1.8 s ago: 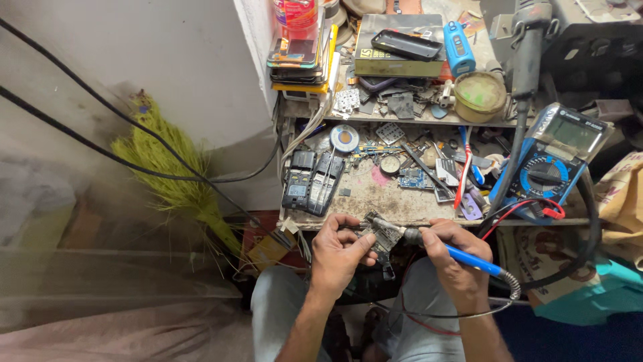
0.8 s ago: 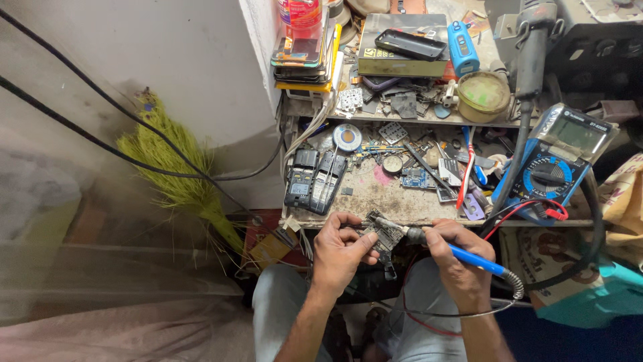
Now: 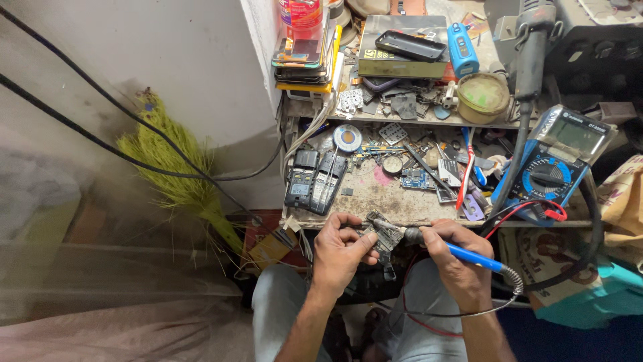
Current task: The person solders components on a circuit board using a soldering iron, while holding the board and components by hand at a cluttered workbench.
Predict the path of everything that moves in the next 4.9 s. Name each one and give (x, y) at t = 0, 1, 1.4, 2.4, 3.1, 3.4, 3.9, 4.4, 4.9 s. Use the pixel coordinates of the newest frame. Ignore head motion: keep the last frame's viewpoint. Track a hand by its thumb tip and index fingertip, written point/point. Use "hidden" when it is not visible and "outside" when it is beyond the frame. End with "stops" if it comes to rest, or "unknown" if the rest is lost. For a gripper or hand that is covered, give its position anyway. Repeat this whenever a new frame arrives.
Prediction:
blue soldering iron: (453, 250) (457, 248) (454, 249) (473, 244) (465, 243) (463, 241) (457, 240) stops
small phone circuit board: (384, 234) (384, 234) (383, 234) (367, 237) (368, 218) stops
left hand: (372, 234)/(360, 223) (372, 235)/(358, 222) (372, 235)/(357, 220) (357, 221)/(352, 204) (378, 234)/(352, 208) stops
right hand: (427, 234)/(426, 237) (430, 232)/(429, 234) (428, 233)/(427, 236) (454, 234)/(451, 222) (442, 229)/(440, 223) (441, 227)/(438, 222) (433, 225)/(433, 221) stops

